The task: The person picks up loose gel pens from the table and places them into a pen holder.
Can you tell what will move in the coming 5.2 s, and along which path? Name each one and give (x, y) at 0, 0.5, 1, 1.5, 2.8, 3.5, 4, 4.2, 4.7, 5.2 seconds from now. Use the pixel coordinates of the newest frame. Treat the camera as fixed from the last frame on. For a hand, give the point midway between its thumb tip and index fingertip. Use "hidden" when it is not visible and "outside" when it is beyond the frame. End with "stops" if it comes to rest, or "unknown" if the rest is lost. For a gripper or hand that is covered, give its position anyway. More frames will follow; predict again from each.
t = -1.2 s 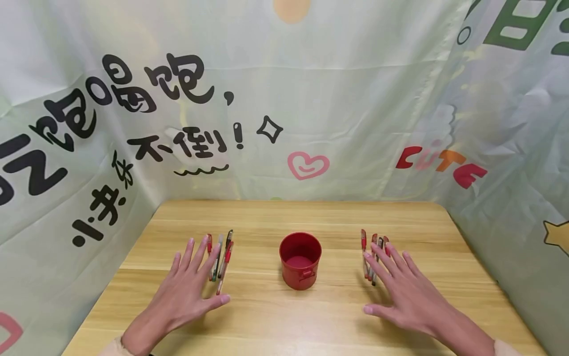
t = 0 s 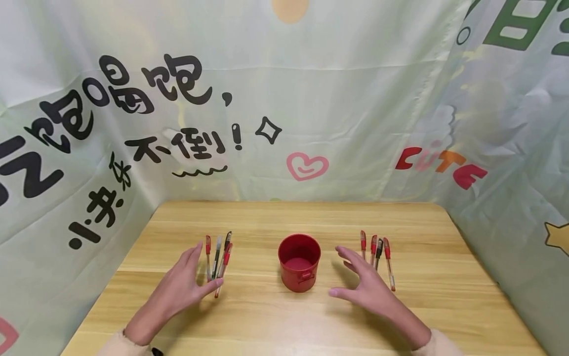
red gel pen: (208, 258) (208, 258) (208, 258) (208, 258) (208, 258) (205, 259) (205, 259) (205, 259) (212, 247) (234, 236)
left hand: (214, 262) (209, 259) (207, 256) (206, 250) (206, 250) (207, 251) (211, 253) (212, 250) (219, 235) (239, 223)
right hand: (339, 269) (327, 270) (316, 268) (311, 268) (308, 264) stops

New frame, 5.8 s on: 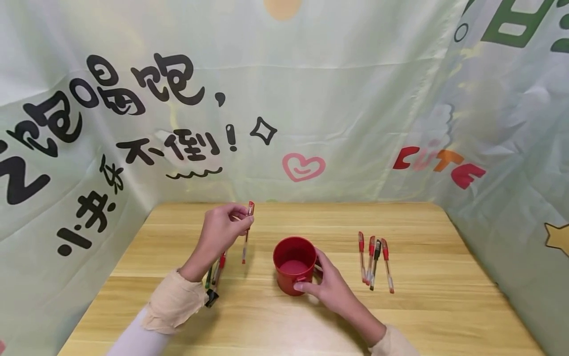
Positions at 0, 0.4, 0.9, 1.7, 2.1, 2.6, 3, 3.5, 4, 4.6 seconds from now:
red gel pen: (247, 232) (260, 227) (272, 225) (293, 234) (297, 243) (304, 244) (305, 249) (307, 249) (307, 250) (302, 257)
left hand: (255, 217) (268, 213) (279, 212) (301, 225) (306, 234) (312, 243) (314, 247) (314, 250) (313, 252) (305, 233)

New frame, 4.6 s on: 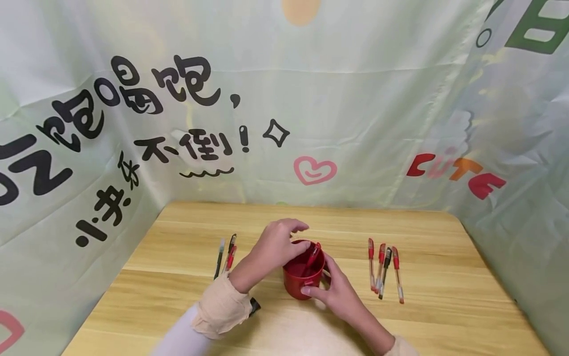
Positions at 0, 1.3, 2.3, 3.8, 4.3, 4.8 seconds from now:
dark pen with translucent gray cap: (219, 261) (219, 261) (219, 261) (214, 259) (213, 258) (229, 244)
left hand: (314, 236) (240, 226) (224, 240) (222, 252) (225, 241) (237, 228)

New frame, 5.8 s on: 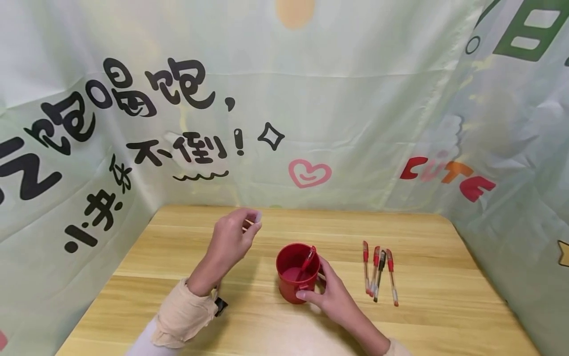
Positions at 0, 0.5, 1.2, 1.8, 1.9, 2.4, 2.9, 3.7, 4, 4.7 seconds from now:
dark pen with translucent gray cap: (252, 225) (268, 233) (294, 243) (302, 253) (305, 256) (309, 260) (310, 263) (311, 265) stops
left hand: (264, 222) (281, 221) (303, 236) (314, 250) (316, 254) (319, 262) (320, 264) (320, 264) (317, 259) (261, 238)

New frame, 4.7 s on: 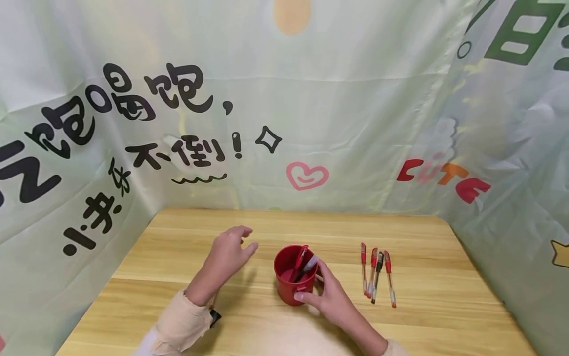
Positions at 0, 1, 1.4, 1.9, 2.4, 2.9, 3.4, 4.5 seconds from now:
black-capped gel pen: (221, 260) (221, 260) (221, 260) (221, 261) (222, 253) (223, 250) (223, 245) (251, 224)
left hand: (259, 239) (221, 250) (224, 253) (226, 256) (227, 255) (227, 256) (225, 253) (259, 224)

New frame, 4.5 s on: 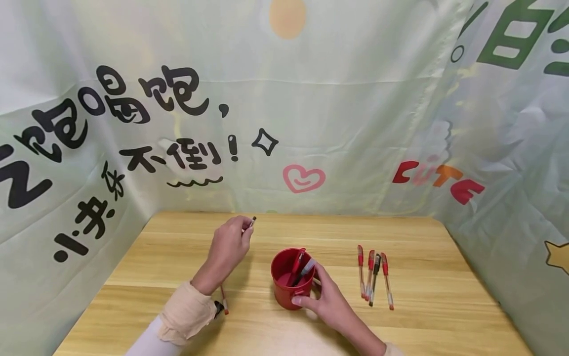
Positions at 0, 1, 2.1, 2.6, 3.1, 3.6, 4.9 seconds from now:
black-capped gel pen: (248, 227) (276, 231) (301, 255) (303, 262) (303, 268) (306, 275) (304, 279)
left hand: (256, 227) (287, 232) (310, 259) (311, 265) (309, 272) (310, 274) (258, 237)

